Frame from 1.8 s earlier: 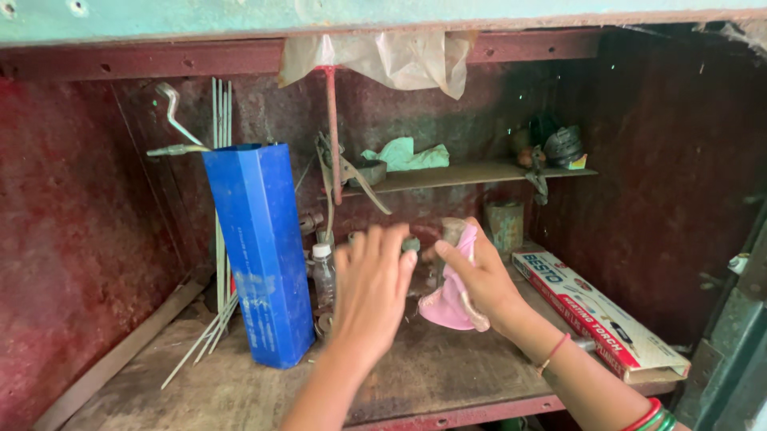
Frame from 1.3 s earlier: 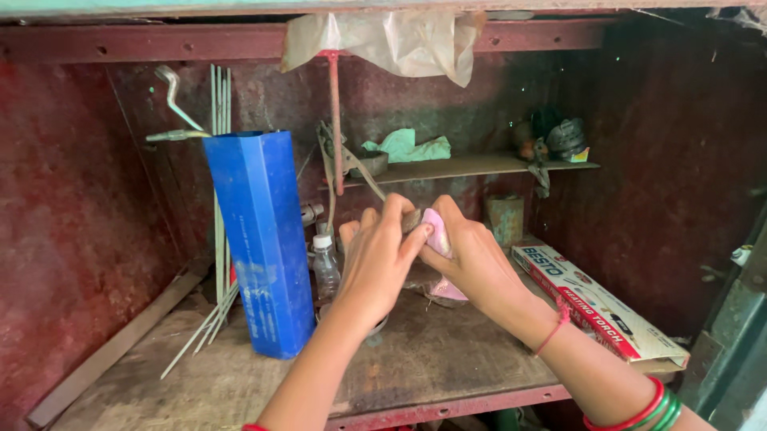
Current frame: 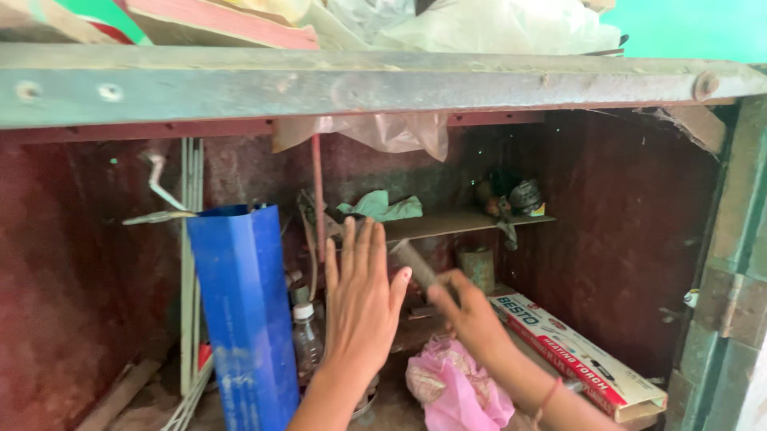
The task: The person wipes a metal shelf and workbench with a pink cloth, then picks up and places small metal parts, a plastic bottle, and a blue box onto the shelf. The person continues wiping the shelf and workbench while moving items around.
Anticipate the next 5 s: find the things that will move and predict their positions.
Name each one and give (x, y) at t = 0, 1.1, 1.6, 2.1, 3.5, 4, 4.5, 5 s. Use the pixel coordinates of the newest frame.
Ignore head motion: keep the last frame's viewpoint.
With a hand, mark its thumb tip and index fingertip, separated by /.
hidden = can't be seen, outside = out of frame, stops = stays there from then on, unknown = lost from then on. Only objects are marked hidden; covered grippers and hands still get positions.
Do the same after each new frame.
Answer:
pink cloth: (455, 385) (455, 385) (455, 385) (455, 385) (445, 395) (430, 402) (424, 400) (447, 359)
short dark metal bar: (415, 263) (447, 205) (450, 202) (447, 196) (464, 203) stops
left hand: (406, 268)/(374, 225) (450, 257)/(427, 211) (434, 276)/(410, 228) (420, 291)/(394, 242) (402, 365)/(376, 323) (394, 362)/(365, 320) (390, 361)/(360, 323) (389, 362)/(362, 327)
right hand: (430, 292)/(433, 294) (453, 211)/(443, 208) (450, 218)/(447, 216) (453, 211)/(444, 197) (446, 372)/(458, 335) (437, 383)/(458, 385) (427, 397)/(430, 387) (470, 383)/(449, 364)

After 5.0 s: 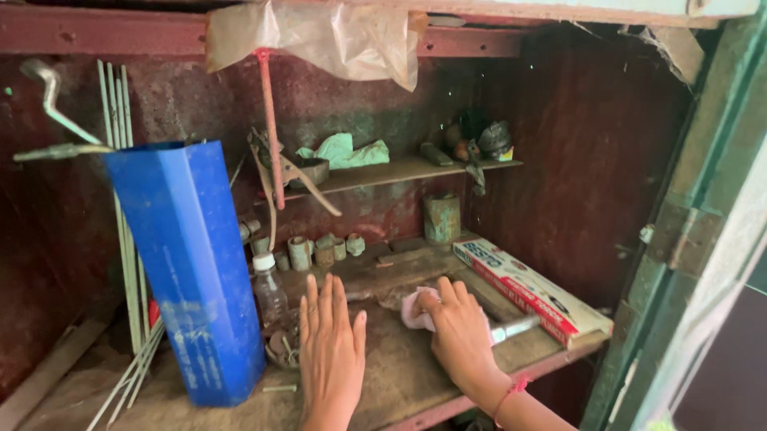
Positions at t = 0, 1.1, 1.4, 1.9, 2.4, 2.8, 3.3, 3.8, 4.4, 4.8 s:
pink cloth: (418, 309) (452, 281) (448, 294) (416, 279) (416, 293) (423, 290) (425, 284) (421, 283) (425, 262) (423, 261)
rusty metal trowel: (391, 298) (416, 262) (421, 253) (406, 294) (399, 290) (402, 289) (400, 288) (396, 295) (404, 286) (401, 288)
left hand: (361, 312)/(332, 279) (367, 285)/(368, 270) (370, 285)/(364, 278) (372, 305)/(361, 292) (371, 302)/(361, 292) (368, 302)/(360, 293) (363, 302)/(355, 291) (357, 301)/(354, 287) (370, 289)/(351, 287) (370, 285)/(346, 297)
right hand: (441, 330)/(421, 313) (448, 290)/(438, 264) (440, 296)/(436, 269) (416, 287)/(405, 261) (409, 291)/(409, 272) (416, 287)/(421, 272) (414, 287)/(417, 273) (414, 287)/(417, 277) (427, 260)/(432, 250) (427, 257)/(423, 239)

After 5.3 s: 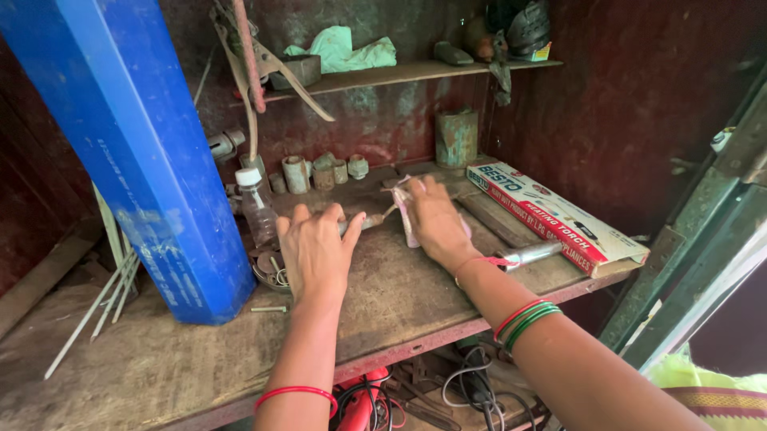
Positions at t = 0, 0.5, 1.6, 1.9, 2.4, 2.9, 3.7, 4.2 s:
pink cloth: (407, 213) (409, 222) (379, 224) (376, 214) (427, 247) stops
rusty metal trowel: (386, 213) (366, 173) (358, 139) (333, 75) (281, 32) (364, 56) (421, 58) (418, 42)
left hand: (363, 217)/(339, 225) (349, 210)/(335, 205) (335, 134)/(337, 124) (293, 78)/(287, 68) (244, 49)/(236, 42) (350, 89)/(296, 11) (344, 130)/(333, 71) (311, 175)/(284, 121)
right hand: (420, 205)/(418, 181) (411, 216)/(412, 200) (361, 203)/(380, 193) (355, 207)/(370, 191) (374, 168)/(359, 162) (454, 132)/(458, 90) (455, 65)/(448, 69) (372, 151)/(365, 138)

